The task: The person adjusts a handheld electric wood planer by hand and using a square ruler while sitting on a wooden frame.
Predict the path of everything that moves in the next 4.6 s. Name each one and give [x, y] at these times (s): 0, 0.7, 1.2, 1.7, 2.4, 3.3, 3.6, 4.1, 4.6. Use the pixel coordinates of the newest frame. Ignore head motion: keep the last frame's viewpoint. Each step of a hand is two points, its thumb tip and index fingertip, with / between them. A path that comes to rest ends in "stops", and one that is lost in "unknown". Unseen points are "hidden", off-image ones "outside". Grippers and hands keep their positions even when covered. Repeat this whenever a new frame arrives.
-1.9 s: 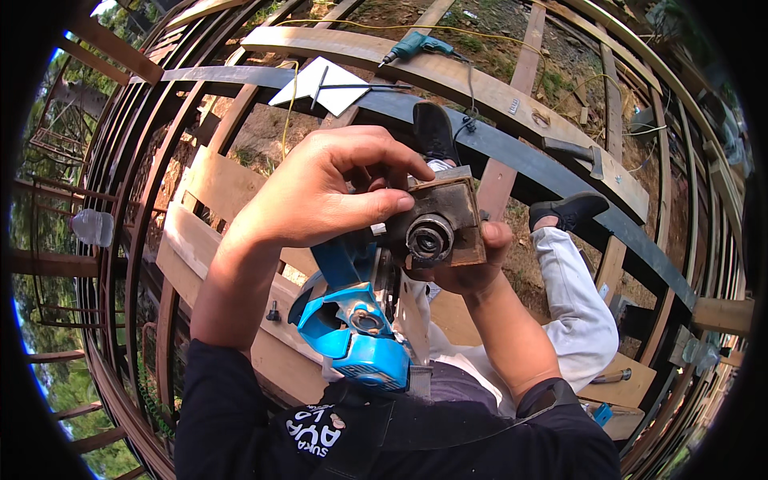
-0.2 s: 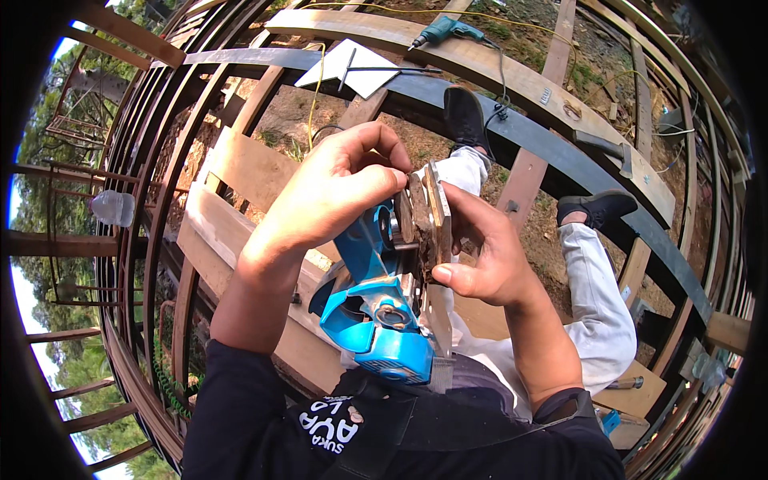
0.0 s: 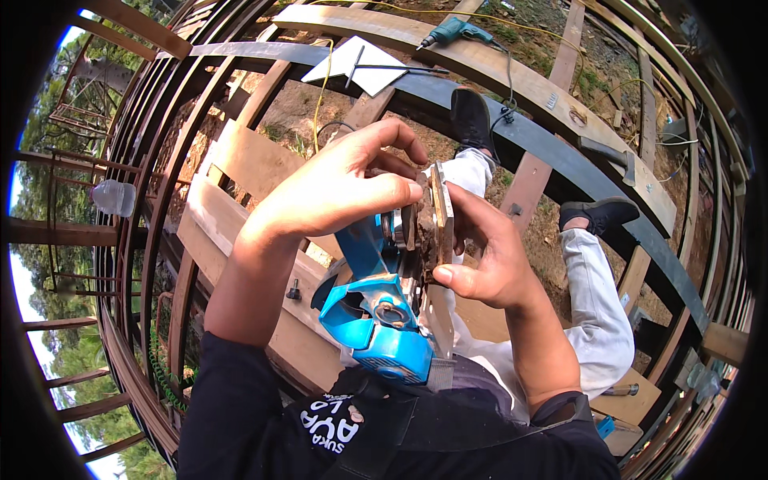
blue electric planer: [382, 298] [381, 303] [373, 301] [380, 303] [377, 303] [430, 310] [447, 325] [470, 341] [473, 340]
metal planer front shoe plate with spring: [434, 216] [437, 213] [433, 206] [440, 207] [428, 208] [499, 214] [528, 210] [557, 249] [555, 231]
left hand: [412, 193]/[419, 159] [409, 175]/[425, 148] [400, 249]/[409, 141] [406, 222]/[407, 133] [409, 249]/[410, 131] [497, 248]/[512, 172] [521, 227]/[532, 183] [556, 229]/[565, 211] [560, 250]/[563, 199]
right hand: [440, 278]/[439, 186] [445, 274]/[447, 184] [436, 267]/[439, 174] [439, 261]/[448, 179] [429, 274]/[437, 169] [483, 298]/[497, 211] [475, 279]/[513, 239] [496, 274]/[535, 254] [494, 280]/[534, 246]

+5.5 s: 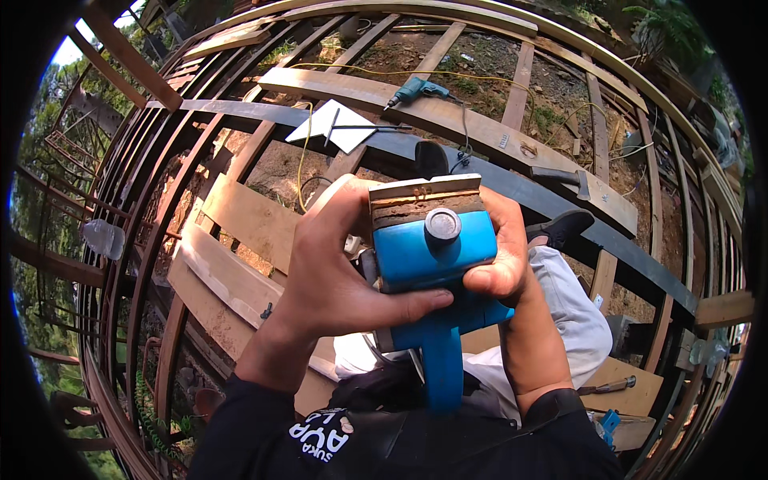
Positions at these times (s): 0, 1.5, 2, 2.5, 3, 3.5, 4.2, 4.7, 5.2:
blue electric planer: [438, 300] [403, 240] [404, 235] [331, 260] [286, 280] [365, 269] [413, 287] [454, 269] [456, 270]
metal planer front shoe plate with spring: [425, 196] [401, 152] [396, 150] [320, 170] [265, 187] [304, 176] [364, 169] [409, 162] [410, 160]
left hand: [443, 300]/[414, 196] [400, 215]/[381, 139] [399, 210]/[386, 156] [277, 207]/[292, 200] [242, 206]/[261, 202] [330, 205]/[337, 183] [347, 297]/[344, 227] [288, 336]/[274, 339] [300, 328]/[283, 328]
right hand: [469, 284]/[420, 194] [429, 207]/[436, 148] [425, 203]/[432, 148] [507, 204]/[511, 200] [439, 282]/[435, 276] [466, 232]/[469, 206] [446, 215]/[457, 165] [463, 219]/[472, 161] [459, 219]/[473, 156]

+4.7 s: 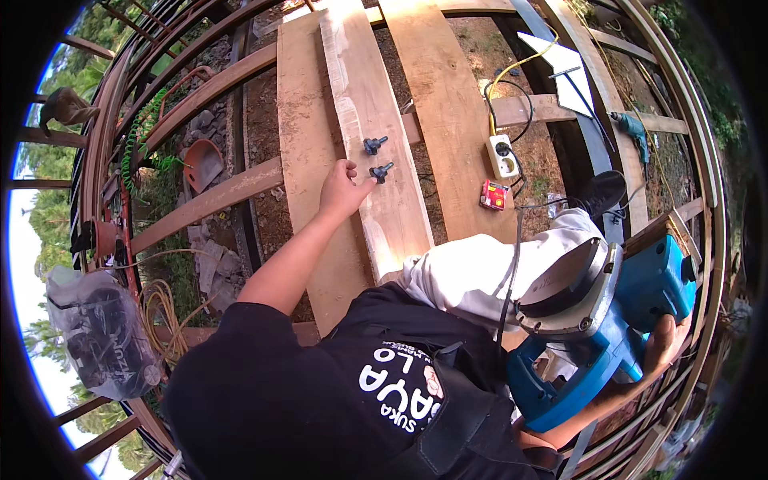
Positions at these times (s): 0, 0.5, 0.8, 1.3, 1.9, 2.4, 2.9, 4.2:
blue electric planer: [604, 318] [605, 321] [603, 319] [607, 314] [630, 303] [628, 308] [625, 307] [617, 343]
metal planer front shoe plate with spring: [666, 230] [669, 232] [672, 235] [674, 237] [670, 223] [668, 227] [667, 230] [677, 262]
black depth adjustment knob with bolt: [380, 173] [379, 173] [379, 171] [546, 151] [685, 216] [682, 221] [687, 230] [679, 374]
left hand: [373, 181]/[353, 169] [387, 183]/[368, 166] [382, 181]/[368, 168] [511, 154]/[507, 130] [659, 212]/[663, 199] [648, 237]/[662, 222] [653, 248]/[659, 223] [644, 326]/[661, 274]
right hand: [667, 322]/[675, 277] [666, 320]/[678, 276] [665, 322]/[677, 278] [660, 308]/[669, 257] [666, 284]/[667, 238] [667, 293]/[660, 240] [666, 294]/[660, 241] [634, 369]/[654, 355]

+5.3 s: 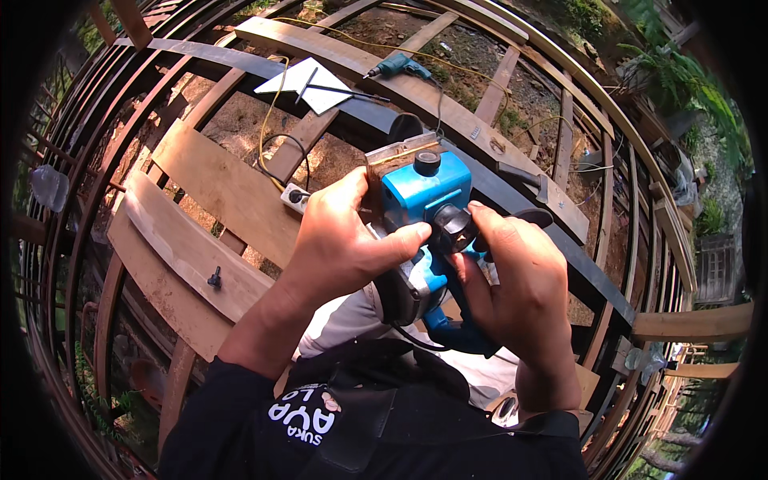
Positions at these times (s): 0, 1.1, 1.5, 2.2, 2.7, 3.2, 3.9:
blue electric planer: [422, 258] [462, 284] [491, 284] [507, 267] [536, 242] [541, 248] [538, 251]
metal planer front shoe plate with spring: [400, 154] [456, 186] [506, 220] [516, 216] [525, 215] [529, 225] [526, 229]
black depth adjustment knob with bolt: [452, 227] [502, 267] [537, 283] [543, 272] [543, 265] [540, 271] [529, 279]
left hand: [417, 231]/[398, 181] [465, 264]/[446, 210] [490, 216]/[487, 232] [546, 191]/[552, 229] [554, 197]/[540, 230] [558, 207]/[539, 233] [556, 210]/[537, 236]
right hand: [444, 261]/[476, 215] [481, 296]/[517, 252] [524, 299]/[536, 274] [538, 279]/[540, 263] [527, 286]/[547, 253] [549, 278]/[535, 284] [532, 283]/[527, 284]

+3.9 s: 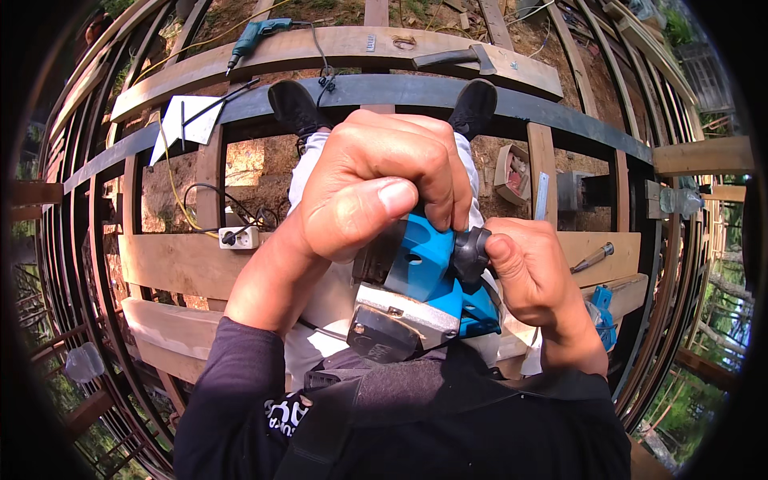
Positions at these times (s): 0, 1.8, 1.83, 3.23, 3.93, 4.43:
blue electric planer: [414, 288] [384, 294] [385, 294] [386, 286] [397, 280] [440, 250]
metal planer front shoe plate with spring: [374, 258] [370, 246] [371, 246] [367, 232] [381, 217] [470, 148]
black depth adjustment knob with bolt: [472, 251] [479, 225] [478, 226] [468, 229] [469, 213] hidden
left hand: [407, 205]/[429, 221] [418, 178]/[435, 198] [417, 178]/[433, 197] [427, 167]/[431, 198] [441, 136]/[443, 184] [549, 88]/[513, 96]
right hand: [469, 271]/[478, 248] [462, 257]/[477, 219] [467, 247]/[474, 226] [438, 260]/[475, 217] [461, 254]/[468, 217] [502, 224]/[473, 220]

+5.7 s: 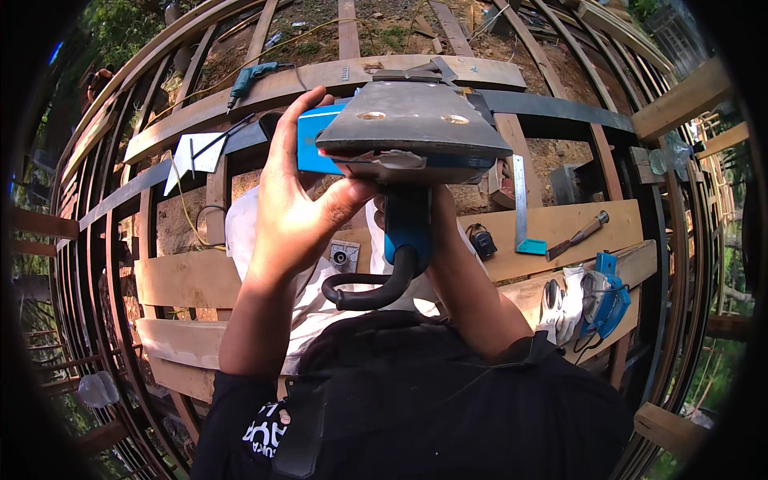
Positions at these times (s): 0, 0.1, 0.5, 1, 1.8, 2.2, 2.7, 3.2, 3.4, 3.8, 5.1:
blue electric planer: [406, 162] [404, 164] [402, 159] [388, 121] [388, 187] [418, 200] [412, 186] [403, 183] [402, 183] [401, 185] [403, 190]
metal planer front shoe plate with spring: [408, 77] [410, 80] [414, 82] [402, 86] [380, 94] [375, 144] [381, 140] [380, 142] [379, 143] [374, 143] [381, 147]
black depth adjustment knob with bolt: hidden hidden hidden hidden hidden [437, 133] [449, 141] [445, 148] [443, 150] [438, 148] [446, 155]
left hand: [377, 190]/[325, 93] [375, 192]/[322, 96] [328, 219]/[283, 111] [445, 417]/[479, 313] [360, 60]/[368, 54] [384, 86]/[402, 100] [359, 65]/[415, 118] [374, 87]/[409, 120] [375, 88]/[407, 120] [369, 87]/[403, 118] [378, 88]/[408, 121]
right hand: [442, 151]/[381, 163] [442, 151]/[383, 161] [434, 161]/[402, 150] [438, 158]/[408, 158] [441, 142]/[418, 153] [462, 174]/[464, 177] [458, 158]/[453, 134] [434, 154]/[448, 151] [437, 127]/[448, 159] [433, 139]/[446, 158] [437, 133]/[439, 156]

